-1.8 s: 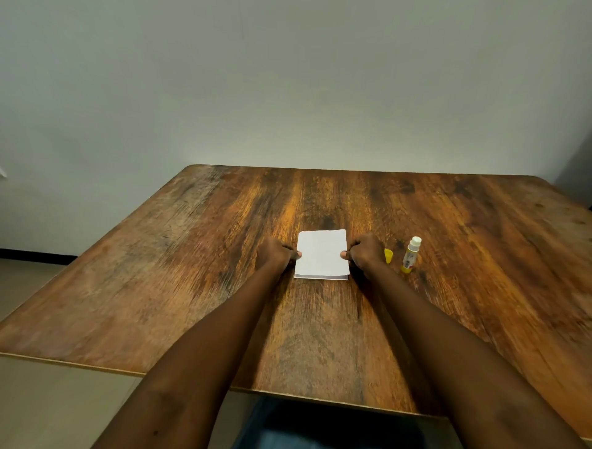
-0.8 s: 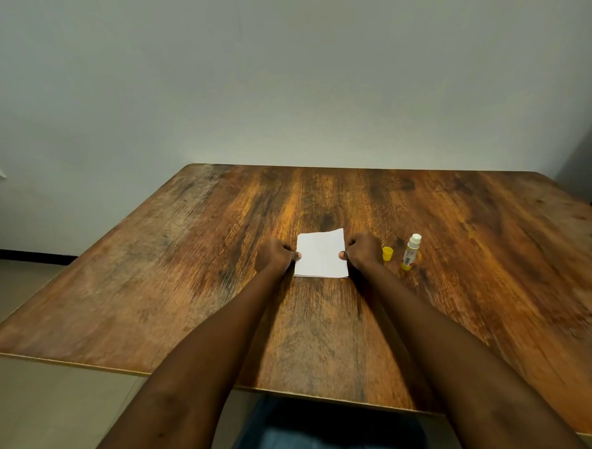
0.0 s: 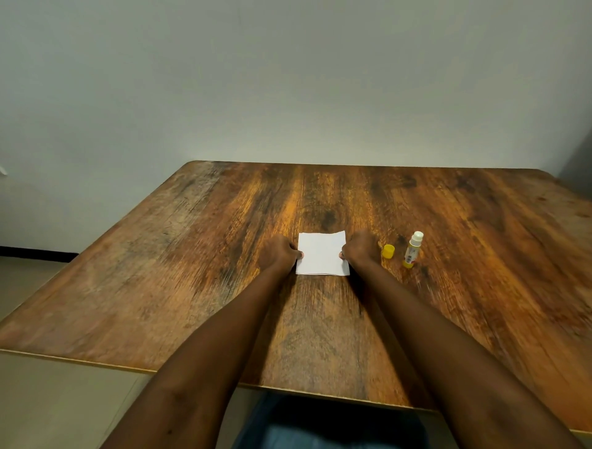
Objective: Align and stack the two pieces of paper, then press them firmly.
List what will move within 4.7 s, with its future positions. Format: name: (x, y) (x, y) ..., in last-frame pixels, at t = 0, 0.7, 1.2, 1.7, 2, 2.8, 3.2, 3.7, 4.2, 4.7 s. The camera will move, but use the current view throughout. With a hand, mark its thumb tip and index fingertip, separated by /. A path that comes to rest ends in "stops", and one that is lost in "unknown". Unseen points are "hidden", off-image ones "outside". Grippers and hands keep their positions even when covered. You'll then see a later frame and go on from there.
left hand: (301, 251)/(295, 250) (308, 257)/(309, 250) (316, 273)/(306, 261) (317, 270)/(308, 256) (305, 273)/(299, 260) (297, 252)/(297, 249) (306, 261)/(297, 260) (303, 247)/(300, 243) (300, 238)/(292, 246) (301, 237)/(298, 234)
right hand: (345, 248)/(348, 244) (327, 260)/(332, 252) (323, 270)/(334, 257) (322, 272)/(333, 258) (336, 275)/(337, 257) (329, 265)/(336, 252) (331, 269)/(339, 256) (313, 241)/(308, 230) (307, 231)/(304, 236) (307, 229)/(309, 236)

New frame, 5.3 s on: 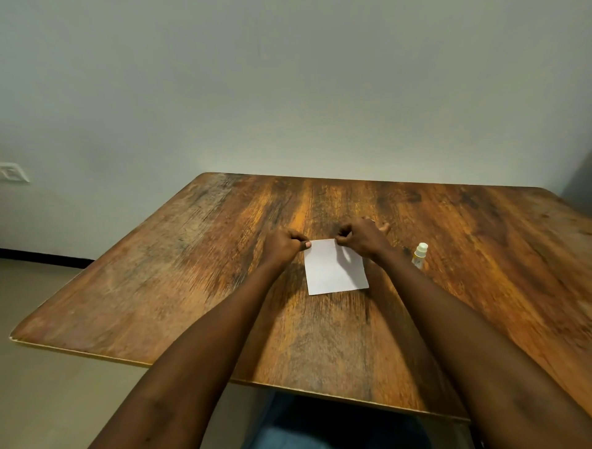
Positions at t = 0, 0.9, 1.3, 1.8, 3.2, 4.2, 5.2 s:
white paper sheets: (335, 266) (327, 259) (323, 264) (326, 265) (318, 265) (313, 260) (315, 265)
left hand: (306, 242)/(306, 239) (290, 243)/(290, 240) (288, 250)/(288, 247) (307, 227)/(314, 223) (310, 222)/(313, 227) (289, 229)/(293, 232) (327, 224)/(327, 231)
right hand: (336, 234)/(336, 239) (349, 226)/(346, 229) (341, 234)/(341, 239) (334, 229)/(332, 232) (342, 245)/(340, 247) (341, 242)/(337, 246) (332, 232)/(331, 235)

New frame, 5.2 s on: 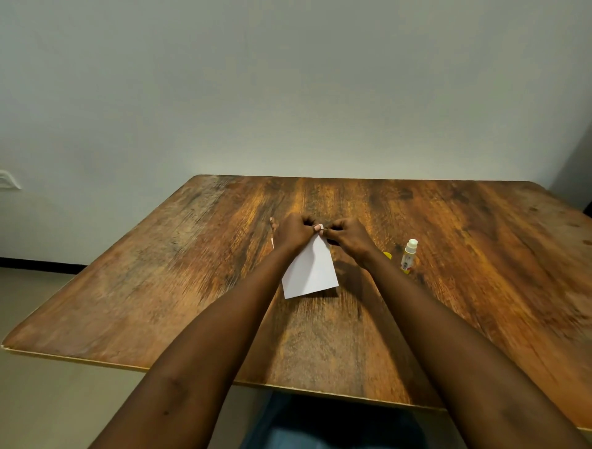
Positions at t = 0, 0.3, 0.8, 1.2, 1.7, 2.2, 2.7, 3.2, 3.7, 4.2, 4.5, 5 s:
white paper sheets: (307, 264) (305, 263) (303, 262) (306, 262) (306, 262) (303, 257) (306, 255) (307, 259) (301, 246) (305, 248) (311, 253) (313, 260)
left hand: (317, 223)/(318, 230) (314, 222)/(313, 225) (309, 219)/(308, 220) (309, 219)/(307, 220) (306, 221)/(305, 219) (295, 217)/(295, 219) (274, 227)/(281, 222) (329, 225)/(327, 226) (308, 207)/(309, 213) (288, 211)/(288, 214) (295, 238)/(286, 227) (289, 253)/(285, 243)
right hand: (323, 231)/(322, 234) (320, 230)/(319, 236) (322, 242)/(322, 247) (326, 247)/(327, 250) (326, 252)/(326, 253) (332, 254)/(331, 260) (331, 250)/(328, 250) (331, 243)/(329, 245) (334, 252)/(337, 258) (324, 250)/(324, 254) (335, 253)/(336, 258) (335, 255)/(337, 258)

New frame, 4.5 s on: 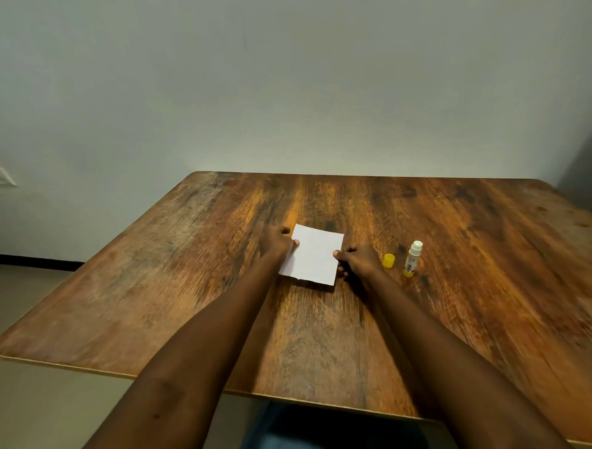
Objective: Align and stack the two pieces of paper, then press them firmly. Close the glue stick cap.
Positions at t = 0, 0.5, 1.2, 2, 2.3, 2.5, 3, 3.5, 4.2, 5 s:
glue stick: (413, 258) (413, 258) (413, 258) (386, 241) (356, 234) (350, 229) (336, 223) (325, 218) (319, 221) (321, 222)
left hand: (294, 238)/(286, 227) (289, 254)/(285, 243) (346, 252)/(343, 245) (372, 242)/(370, 232) (352, 237)/(360, 235) (346, 231)/(355, 228) (334, 227)/(336, 223) (324, 219)/(322, 213) (318, 223)/(315, 218) (317, 224)/(318, 220)
right hand: (336, 254)/(338, 260) (336, 256)/(338, 259) (412, 278)/(427, 277) (380, 256)/(385, 246) (358, 251)/(357, 244) (349, 246)/(343, 248) (325, 246)/(340, 247) (315, 240)/(330, 242) (308, 243)/(323, 241) (320, 242)/(316, 246)

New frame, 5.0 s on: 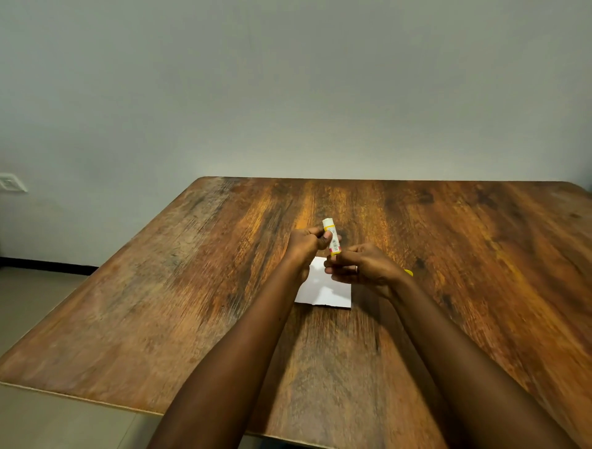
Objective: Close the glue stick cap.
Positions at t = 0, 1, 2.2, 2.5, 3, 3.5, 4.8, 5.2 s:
left hand: (327, 238)/(329, 234) (330, 233)/(334, 230) (328, 232)/(328, 227) (321, 233)/(324, 231) (323, 232)/(320, 228) (325, 229)/(324, 225) (332, 240)/(333, 237) (338, 241)/(343, 237)
right hand: (331, 260)/(327, 263) (322, 256)/(331, 253) (318, 255)/(332, 250) (324, 253)/(320, 255) (329, 253)/(323, 256) (329, 251)/(325, 250) (371, 271)/(371, 254) (400, 271)/(395, 272)

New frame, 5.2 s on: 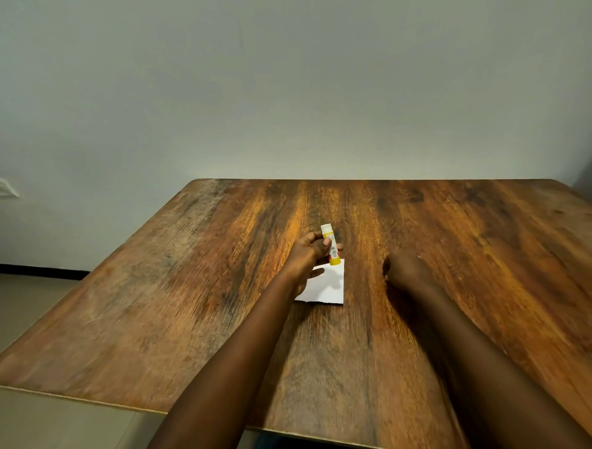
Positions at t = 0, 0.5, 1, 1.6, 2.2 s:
glue stick: (330, 244) (336, 247) (333, 250) (337, 255) (363, 250)
yellow glue stick cap: hidden (352, 217) (340, 227) (345, 234) (373, 232)
left hand: (330, 239)/(334, 235) (336, 245)/(339, 241) (333, 242)/(340, 246) (337, 245)/(340, 247) (353, 248)/(351, 240)
right hand: (391, 267)/(386, 268) (353, 217)/(352, 208) (341, 227)/(341, 223) (347, 234)/(346, 229) (369, 240)/(371, 228)

